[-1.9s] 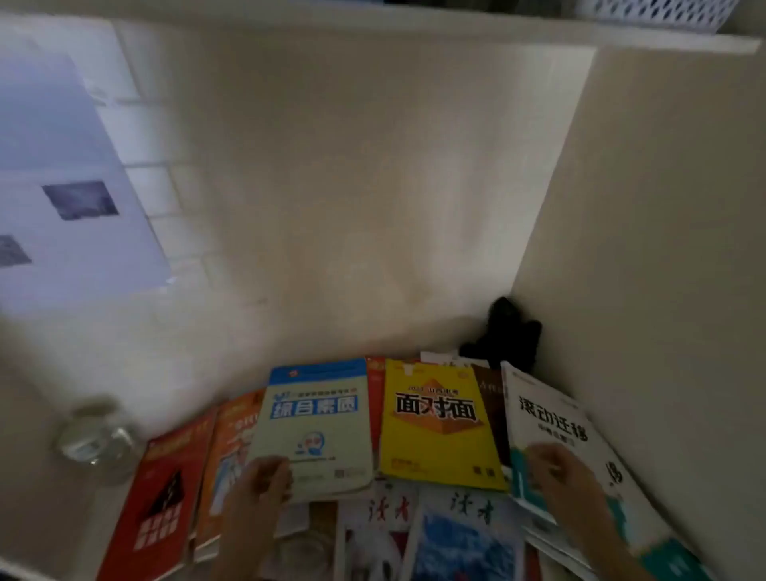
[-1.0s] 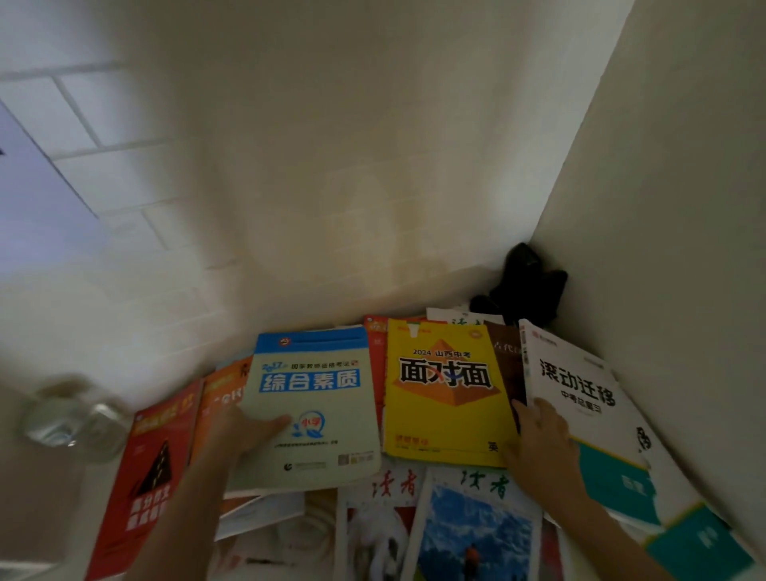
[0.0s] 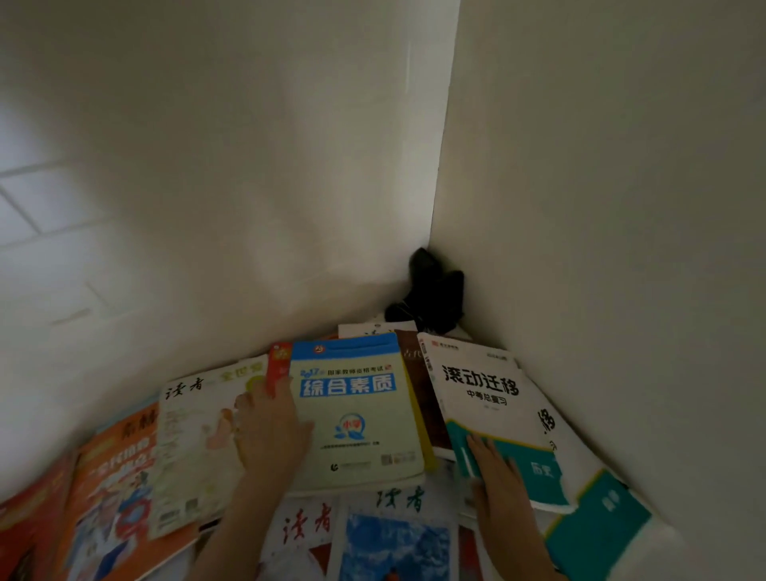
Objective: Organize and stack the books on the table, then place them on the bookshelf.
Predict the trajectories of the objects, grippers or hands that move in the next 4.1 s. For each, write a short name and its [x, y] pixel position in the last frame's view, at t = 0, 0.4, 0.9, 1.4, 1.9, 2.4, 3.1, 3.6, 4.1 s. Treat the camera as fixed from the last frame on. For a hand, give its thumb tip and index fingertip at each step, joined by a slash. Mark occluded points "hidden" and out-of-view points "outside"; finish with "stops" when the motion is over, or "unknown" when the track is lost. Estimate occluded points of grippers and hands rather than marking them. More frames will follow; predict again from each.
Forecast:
pale green book with blue top band: [351, 411] [327, 403] stops
white and teal history workbook: [491, 419] [481, 414] [354, 401] [358, 403] [355, 404] [318, 408] [318, 408] [318, 408] [334, 408]
white and teal math workbook: [580, 485] [580, 485] [580, 485] [580, 485] [580, 485] [566, 474] [450, 407] [358, 409] [392, 396]
left hand: [314, 415]/[289, 378] [460, 414]/[457, 406] [312, 428]/[302, 422] [319, 437]/[294, 410] [318, 447]/[288, 406] [559, 516]/[526, 495] [408, 395]/[411, 377] [298, 407]/[294, 396] [320, 423]/[300, 400]
right hand: [469, 475]/[468, 431] [443, 467]/[445, 430] [409, 430]/[406, 413] [409, 442]/[411, 415] [420, 451]/[429, 418] [581, 562]/[589, 521] [494, 450]/[503, 430] [408, 426]/[418, 404] [433, 423]/[439, 417]

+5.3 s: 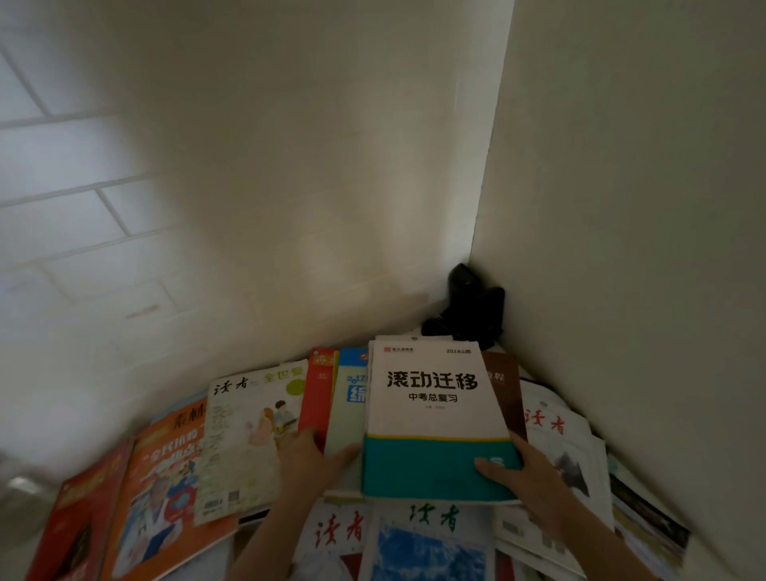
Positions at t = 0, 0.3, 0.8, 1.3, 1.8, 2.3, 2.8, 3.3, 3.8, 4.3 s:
pale green book with blue top band: [349, 419] [349, 422] [293, 413] [368, 344] [403, 409] [400, 407] [412, 409] [300, 400] hidden hidden
yellow workbook: hidden hidden [401, 489] [401, 489] [401, 489] [382, 470] [338, 326] [6, 397] hidden hidden
white and teal math workbook: [437, 417] [436, 419] [406, 407] [404, 450] hidden hidden hidden hidden hidden hidden
left hand: [358, 441]/[329, 430] [349, 451]/[333, 440] [243, 416]/[237, 405] [297, 381]/[291, 371] [359, 434]/[335, 424] [369, 413]/[347, 406] [384, 414]/[349, 399] [249, 442]/[199, 414] unknown
right hand: [473, 463]/[478, 439] [474, 464]/[480, 434] [445, 440]/[450, 420] [471, 409]/[467, 441] [447, 413]/[448, 438] [424, 416]/[421, 420] [440, 432]/[443, 418] [341, 443]/[347, 399] unknown

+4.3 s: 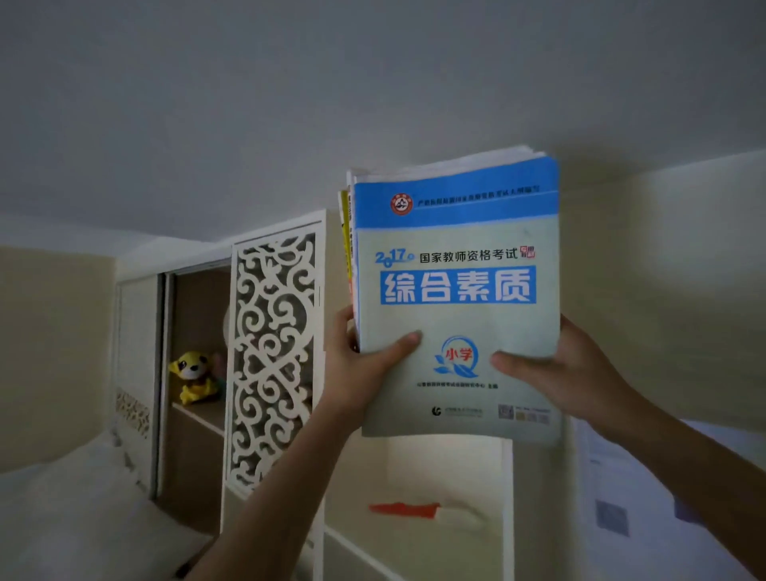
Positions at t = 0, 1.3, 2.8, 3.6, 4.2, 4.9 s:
pale green book with blue top band: [458, 305] [394, 291] [372, 290] [371, 290] hidden hidden
yellow workbook: [345, 246] [336, 255] [328, 273] [328, 281] hidden hidden
white and teal history workbook: hidden [340, 259] [334, 275] [332, 283] hidden hidden
white and teal math workbook: hidden [343, 259] [338, 275] [336, 283] hidden hidden
left hand: [417, 341]/[376, 310] [377, 301]/[352, 298] [355, 327]/[333, 299] [346, 337]/[336, 316] outside outside
right hand: [494, 362]/[501, 317] [415, 315]/[418, 296] [339, 348]/[369, 290] [390, 345]/[383, 333] unknown

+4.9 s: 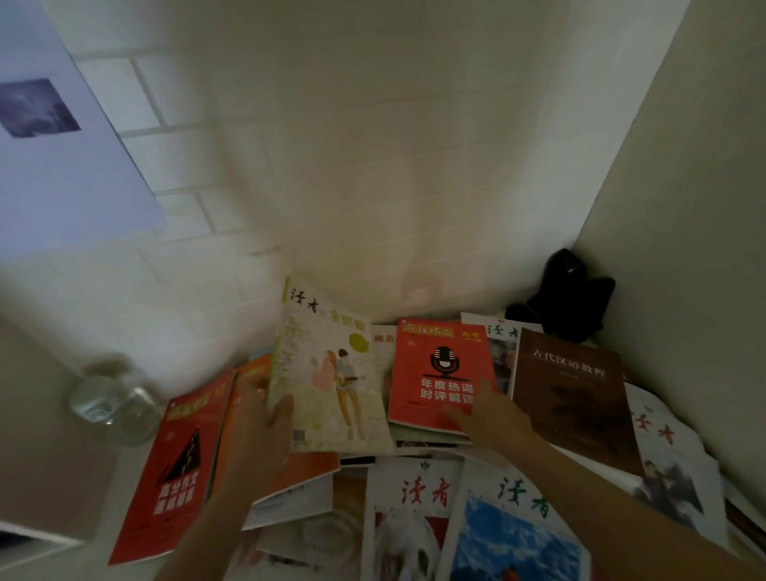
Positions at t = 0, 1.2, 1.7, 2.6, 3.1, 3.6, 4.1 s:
cream magazine with illustrated couple: [329, 371] [402, 376] [364, 405] [351, 406] hidden hidden hidden
red magazine with microphone: [443, 377] [395, 454] [365, 478] [344, 483] hidden hidden hidden
red magazine with black road: [174, 467] [174, 467] [187, 462] [234, 380] [358, 409] [359, 409] [387, 436]
orange magazine with doctor: [257, 425] [257, 425] [257, 425] [257, 425] [258, 426] [260, 422] [296, 352]
left hand: [289, 392]/[277, 377] [358, 409]/[351, 396] [177, 487]/[161, 496] [176, 431]/[191, 409] [255, 424]/[234, 437] [245, 439]/[227, 423] [257, 369]/[245, 361]
right hand: [442, 409]/[472, 384] [427, 374]/[430, 372] [379, 410]/[387, 410] [375, 378]/[359, 403] [382, 425]/[402, 400] [384, 430]/[395, 418] [417, 385]/[402, 405]

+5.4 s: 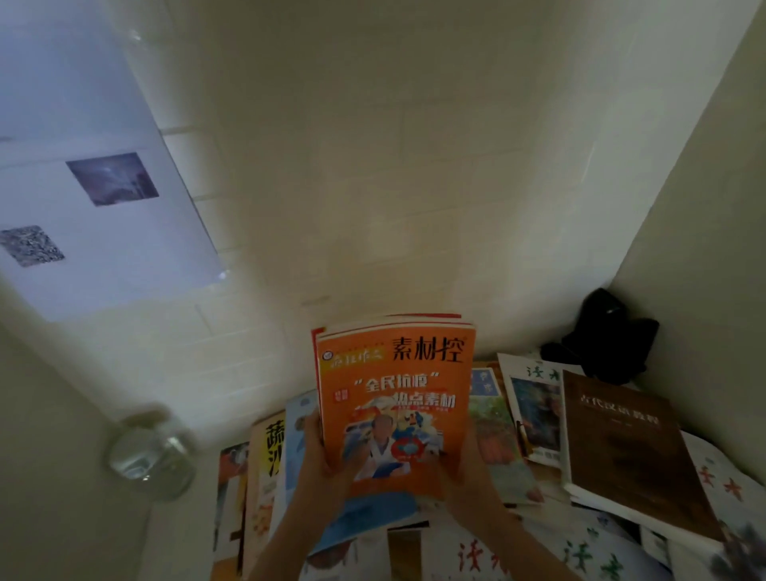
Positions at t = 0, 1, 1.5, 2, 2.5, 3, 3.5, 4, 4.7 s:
orange magazine with doctor: [395, 410] [457, 497] [457, 497] [457, 497] [457, 497] [453, 535] outside hidden hidden
brown textbook: [634, 455] [622, 448] [623, 448] [469, 403] [436, 442] [445, 438] [176, 514] hidden hidden
left hand: [362, 442]/[340, 407] [546, 466]/[540, 452] [595, 465]/[579, 463] [435, 448]/[425, 433] [416, 502]/[380, 459] [431, 459]/[416, 459] outside unknown
right hand: [420, 453]/[430, 413] [667, 489]/[671, 487] [681, 494]/[686, 509] [511, 447]/[510, 436] [478, 482]/[496, 476] [477, 458]/[481, 464] outside/[275, 508] unknown

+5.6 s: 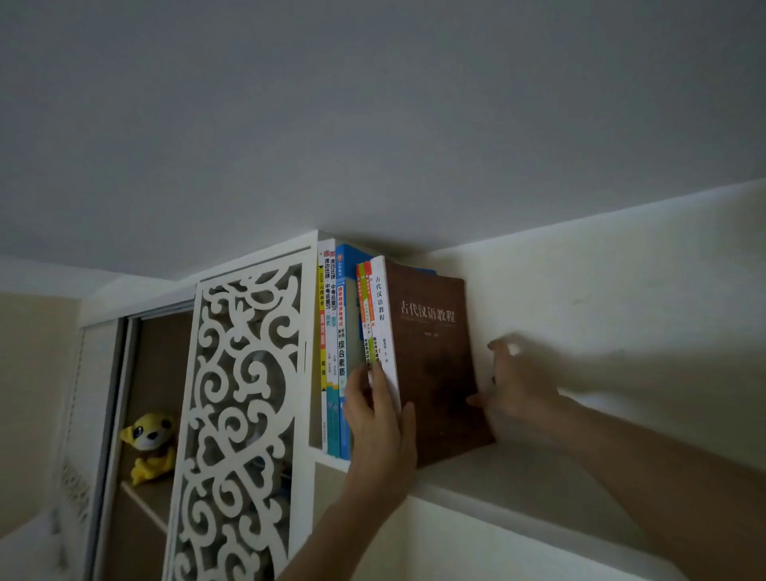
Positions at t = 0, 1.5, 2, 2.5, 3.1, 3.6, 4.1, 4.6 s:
brown textbook: [429, 362] outside hidden hidden hidden hidden hidden hidden

